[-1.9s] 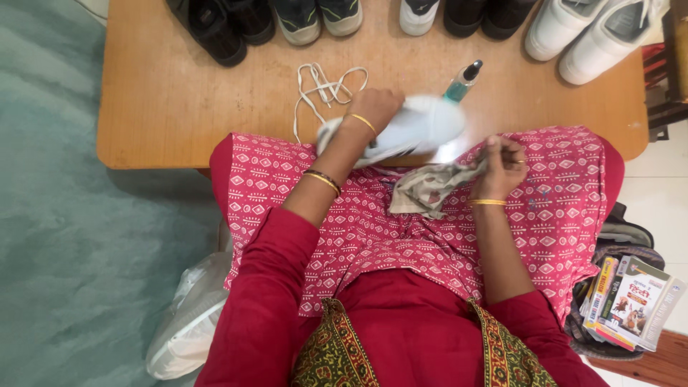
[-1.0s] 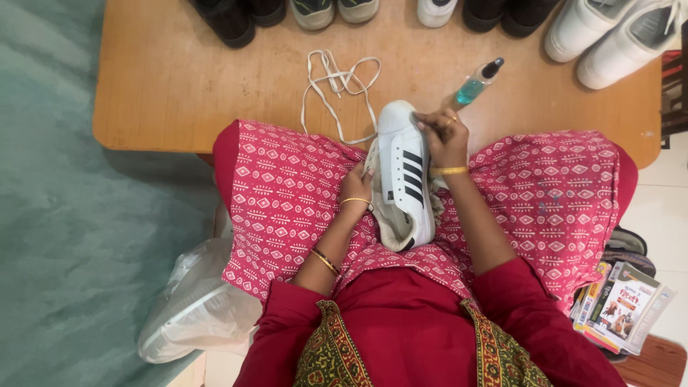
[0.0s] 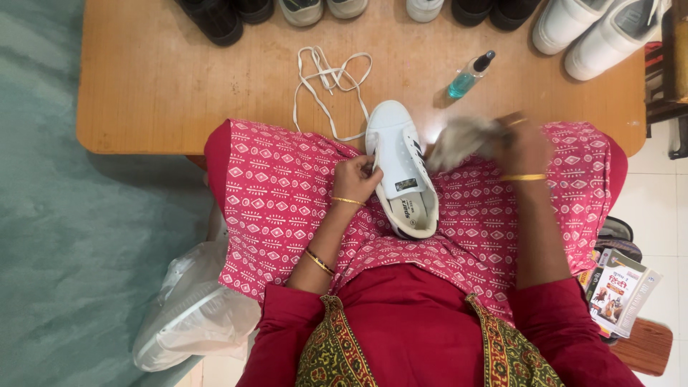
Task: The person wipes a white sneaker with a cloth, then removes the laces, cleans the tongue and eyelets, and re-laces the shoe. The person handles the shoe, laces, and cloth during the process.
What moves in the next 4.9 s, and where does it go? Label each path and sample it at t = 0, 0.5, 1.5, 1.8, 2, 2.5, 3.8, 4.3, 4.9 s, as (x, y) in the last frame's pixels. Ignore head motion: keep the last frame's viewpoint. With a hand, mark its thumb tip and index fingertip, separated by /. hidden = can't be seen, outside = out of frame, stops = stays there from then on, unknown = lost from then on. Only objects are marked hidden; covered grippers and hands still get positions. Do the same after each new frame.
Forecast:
patterned beige cloth: (462, 142) (528, 90) stops
white shoelace: (331, 81) (331, 81) (330, 82) (342, 68) (345, 85) (354, 94) stops
left hand: (381, 169)/(375, 159) (370, 142)/(369, 144) (318, 116)/(310, 114) (297, 67)/(289, 63) (347, 107)/(337, 92) (381, 134)/(383, 125) (387, 141)/(381, 132) (386, 148)/(384, 128) (390, 136)/(390, 136)
right hand: (494, 132)/(499, 122) (438, 137)/(454, 111) (335, 86)/(344, 86) (459, 0)/outside (448, 92)/(457, 84) (426, 130)/(422, 124) (417, 138)/(416, 132) (416, 146)/(415, 128) (412, 138)/(409, 135)

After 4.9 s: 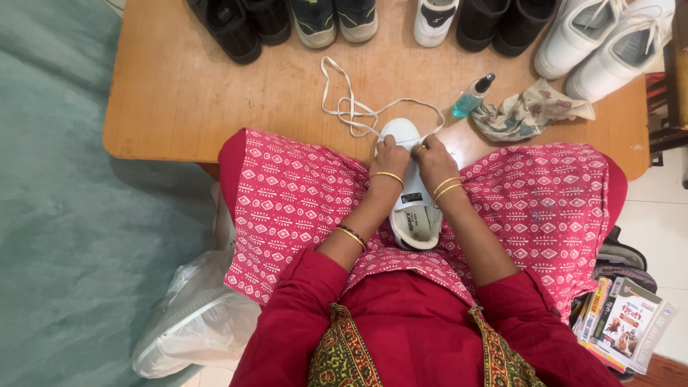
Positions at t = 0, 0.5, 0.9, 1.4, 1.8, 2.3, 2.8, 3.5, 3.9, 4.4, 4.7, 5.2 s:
white shoelace: (361, 112) (363, 114) (371, 123) (401, 182) (414, 199) (411, 201) (411, 185) (409, 151) (421, 134) (419, 145) (413, 166) (409, 146)
left hand: (397, 154)/(397, 154) (405, 187)/(407, 183) (430, 228)/(432, 223) (424, 195)/(420, 214) (414, 176)/(420, 182) (418, 206)/(418, 209) (426, 229)/(420, 232) (441, 221)/(439, 230) (442, 228)/(437, 234) (444, 257)/(427, 254) (400, 162)/(394, 164) (405, 140)/(402, 139)
right hand: (417, 156)/(415, 153) (417, 189)/(415, 187) (423, 226)/(427, 213) (436, 279)/(431, 280) (466, 307)/(470, 312) (451, 233)/(437, 217) (425, 179)/(426, 174) (397, 117)/(404, 106) (422, 89)/(428, 71) (424, 95)/(427, 76) (430, 128)/(428, 117) (410, 148)/(413, 143)

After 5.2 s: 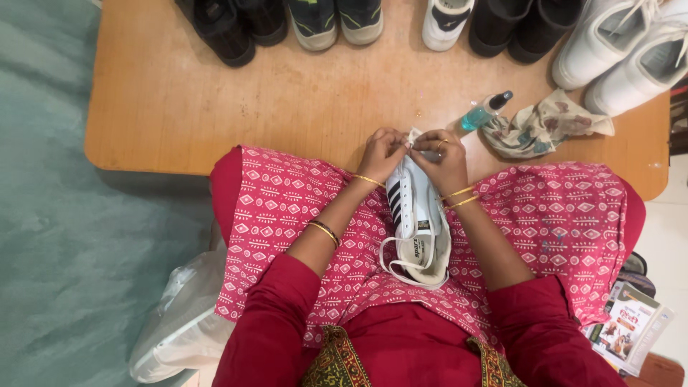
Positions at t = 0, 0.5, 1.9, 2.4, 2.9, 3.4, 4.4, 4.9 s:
white shoelace: (413, 151) (420, 148) (444, 102) (415, 115) (413, 120) (414, 125) (452, 143) (440, 131)
left hand: (408, 143)/(405, 142) (404, 131)/(412, 135) (398, 115)/(401, 122) (399, 123)/(402, 128) (398, 127)/(399, 128) (404, 126)/(405, 125) (383, 122)/(390, 127) (379, 107)/(373, 87)
right hand: (414, 153)/(417, 147) (437, 169)/(439, 156) (498, 20)/(481, 80) (414, 85)/(406, 67) (404, 141)/(412, 138) (435, 129)/(439, 126) (488, 163)/(491, 146) (480, 149)/(527, 106)

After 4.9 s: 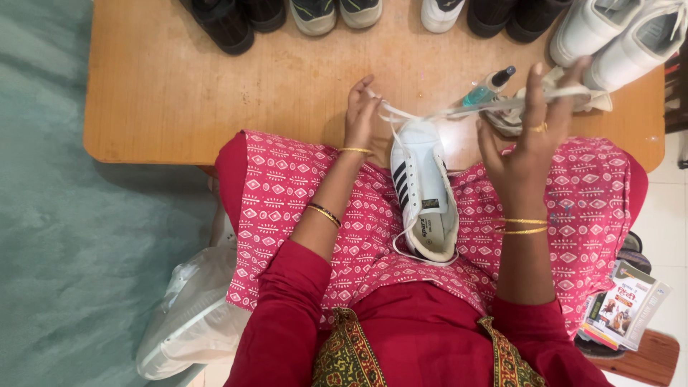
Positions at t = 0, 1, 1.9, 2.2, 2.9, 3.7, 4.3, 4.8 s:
white shoelace: (441, 114) (430, 145) (414, 92) (411, 107) (413, 118) (405, 107) stops
left hand: (378, 93)/(371, 74) (422, 142)/(426, 139) (400, 89)/(370, 46) (427, 149)/(426, 148) (405, 104)/(404, 106) (414, 160)/(410, 152) (420, 165)/(415, 158) (421, 163)/(416, 161)
right hand: (483, 128)/(530, 80) (419, 159)/(434, 138) (476, 140)/(469, 147) (425, 166)/(423, 171) (442, 164)/(442, 164) (444, 142)/(448, 139) (433, 148)/(438, 146) (427, 150)/(430, 151)

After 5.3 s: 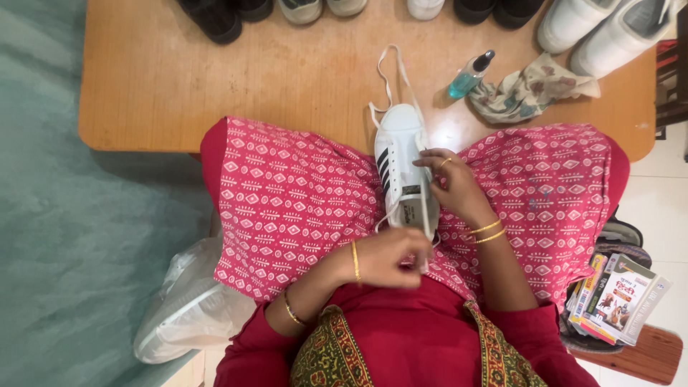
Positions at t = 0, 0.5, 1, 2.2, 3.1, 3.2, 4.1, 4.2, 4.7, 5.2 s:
white shoelace: (417, 145) (409, 160) (403, 154) (419, 137) (398, 178) (397, 181) (403, 166) (404, 168) (401, 162) (405, 170)
left hand: (416, 281)/(420, 268) (413, 197)/(391, 207) (403, 181)/(391, 164) (402, 152)/(394, 149) (393, 165)/(380, 179) (381, 126)/(373, 144) (401, 120)/(404, 98) (399, 122)/(399, 96) (404, 184)/(392, 177) (395, 199)/(392, 195)
right hand: (432, 182)/(417, 163) (434, 155)/(433, 149) (405, 165)/(421, 166) (419, 159)/(422, 159) (438, 137)/(438, 139) (440, 120)/(447, 118) (416, 125)/(418, 88) (415, 129)/(418, 92) (403, 164)/(414, 161) (410, 169)/(416, 166)

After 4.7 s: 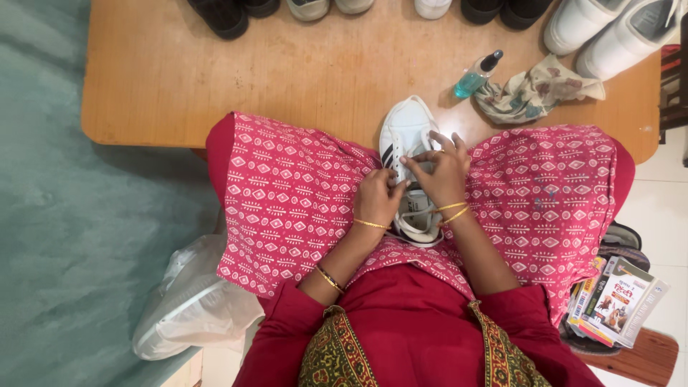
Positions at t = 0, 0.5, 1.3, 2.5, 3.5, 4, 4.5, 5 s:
white shoelace: (404, 161) (408, 169) (413, 185) (407, 216) (418, 170) (408, 153) stops
left hand: (407, 183)/(395, 176) (398, 198)/(394, 194) (428, 265)/(421, 260) (400, 186)/(391, 163) (422, 171)/(432, 190) (391, 113)/(388, 123) (418, 151)/(421, 166) (398, 101)/(385, 118)
right hand: (405, 163)/(417, 160) (413, 168)/(419, 165) (422, 226)/(421, 217) (418, 153)/(429, 148) (437, 187)/(433, 201) (433, 189)/(423, 205) (419, 167)/(409, 180) (425, 161)/(407, 168)

